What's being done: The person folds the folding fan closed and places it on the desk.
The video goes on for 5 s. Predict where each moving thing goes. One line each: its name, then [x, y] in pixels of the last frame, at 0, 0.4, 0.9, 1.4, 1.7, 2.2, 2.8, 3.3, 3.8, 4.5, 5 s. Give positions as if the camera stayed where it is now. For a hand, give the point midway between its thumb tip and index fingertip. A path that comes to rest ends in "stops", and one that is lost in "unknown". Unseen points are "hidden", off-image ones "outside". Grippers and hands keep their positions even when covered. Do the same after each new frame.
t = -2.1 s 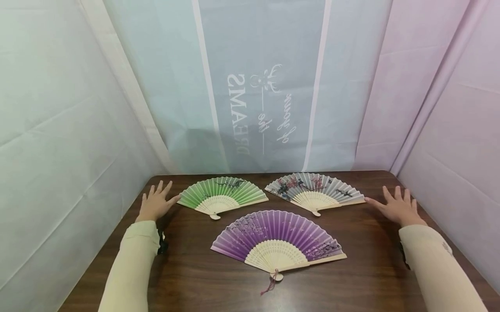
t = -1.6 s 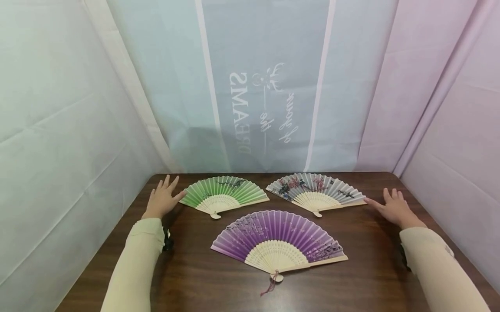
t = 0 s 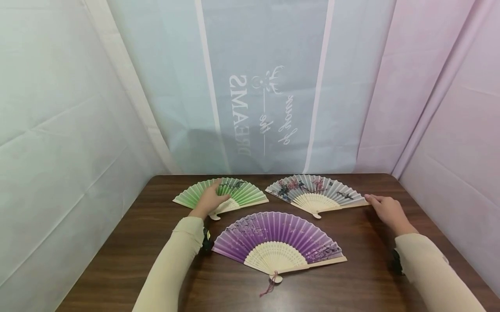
grey floral folding fan: [316, 192] [316, 192] [316, 192] [316, 192] [316, 192] [316, 192] [316, 192] [316, 192] [315, 192] [314, 189] [304, 186]
left hand: [229, 188] [238, 189] [250, 189] [258, 190] [262, 190] [268, 190] [271, 189] [273, 191] [274, 192] [266, 185] [255, 181]
right hand: [376, 196] [375, 199] [371, 204] [364, 206] [359, 208] [351, 208] [342, 206] [339, 207] [336, 209] [336, 207] [325, 207]

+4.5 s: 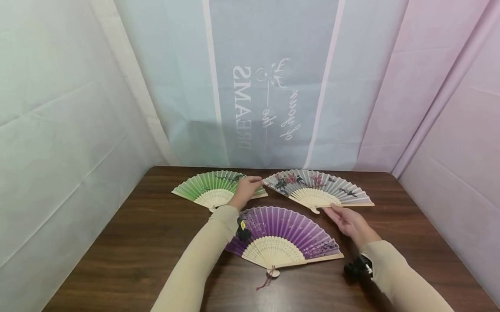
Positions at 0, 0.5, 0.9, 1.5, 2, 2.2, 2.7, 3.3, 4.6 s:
grey floral folding fan: [314, 186] [305, 183] [297, 184] [285, 185] [279, 186] [277, 186] [275, 187] [274, 188] [274, 191]
left hand: [266, 181] [255, 176] [249, 183] [243, 192] [243, 196] [241, 197] [239, 196] [240, 195] [243, 194]
right hand: [336, 206] [325, 206] [318, 206] [306, 209] [299, 210] [298, 211] [295, 212] [294, 212] [291, 213]

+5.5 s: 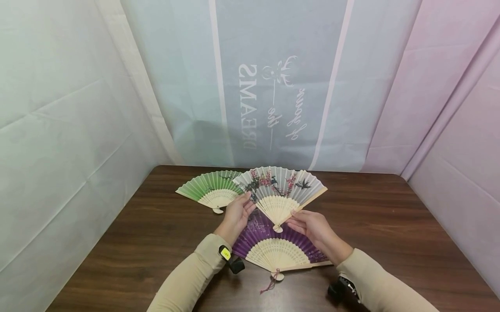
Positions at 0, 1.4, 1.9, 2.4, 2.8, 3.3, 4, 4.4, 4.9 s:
left hand: [250, 194] [253, 195] [254, 194] [256, 194] [256, 195] [258, 196] [259, 197] stops
right hand: [296, 214] [293, 217] [292, 218] [293, 218] [293, 219] [292, 220] stops

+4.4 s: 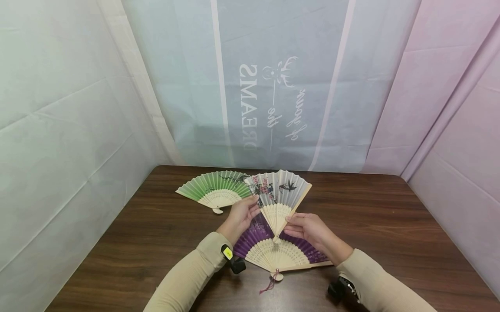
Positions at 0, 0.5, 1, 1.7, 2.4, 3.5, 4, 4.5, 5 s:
left hand: [260, 198] [262, 197] [263, 197] [264, 199] [265, 200] [268, 201] [269, 201] stops
right hand: [290, 221] [289, 222] [290, 222] [289, 223] [289, 225] [285, 228] [284, 228] stops

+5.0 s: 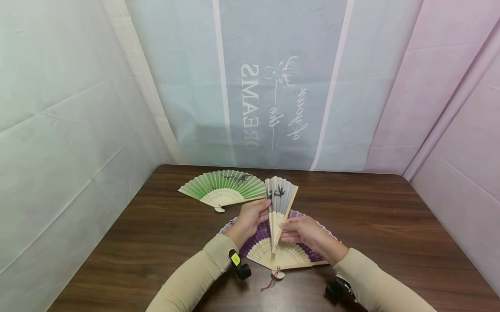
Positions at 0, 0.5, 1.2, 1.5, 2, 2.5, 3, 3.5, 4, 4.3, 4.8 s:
left hand: [274, 202] [275, 203] [279, 204] [279, 205] [278, 205] [279, 207] [281, 208] [282, 209] stops

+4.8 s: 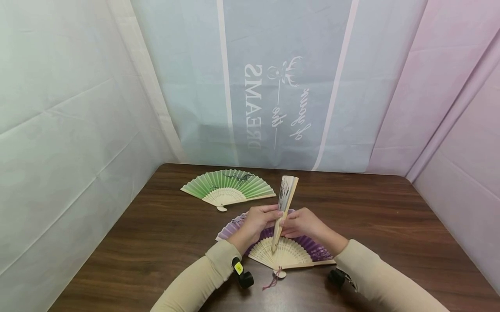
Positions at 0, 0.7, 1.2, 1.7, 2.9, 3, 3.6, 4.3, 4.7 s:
grey floral folding fan: [285, 205] [286, 201] [290, 196] [292, 194] [314, 186] [315, 186] [320, 195] stops
left hand: [287, 211] [287, 205] [287, 207] [287, 211] [312, 204] [314, 203] [323, 211] stops
right hand: [283, 227] [283, 219] [290, 214] [293, 212] [318, 202] [320, 204] [327, 213] stops

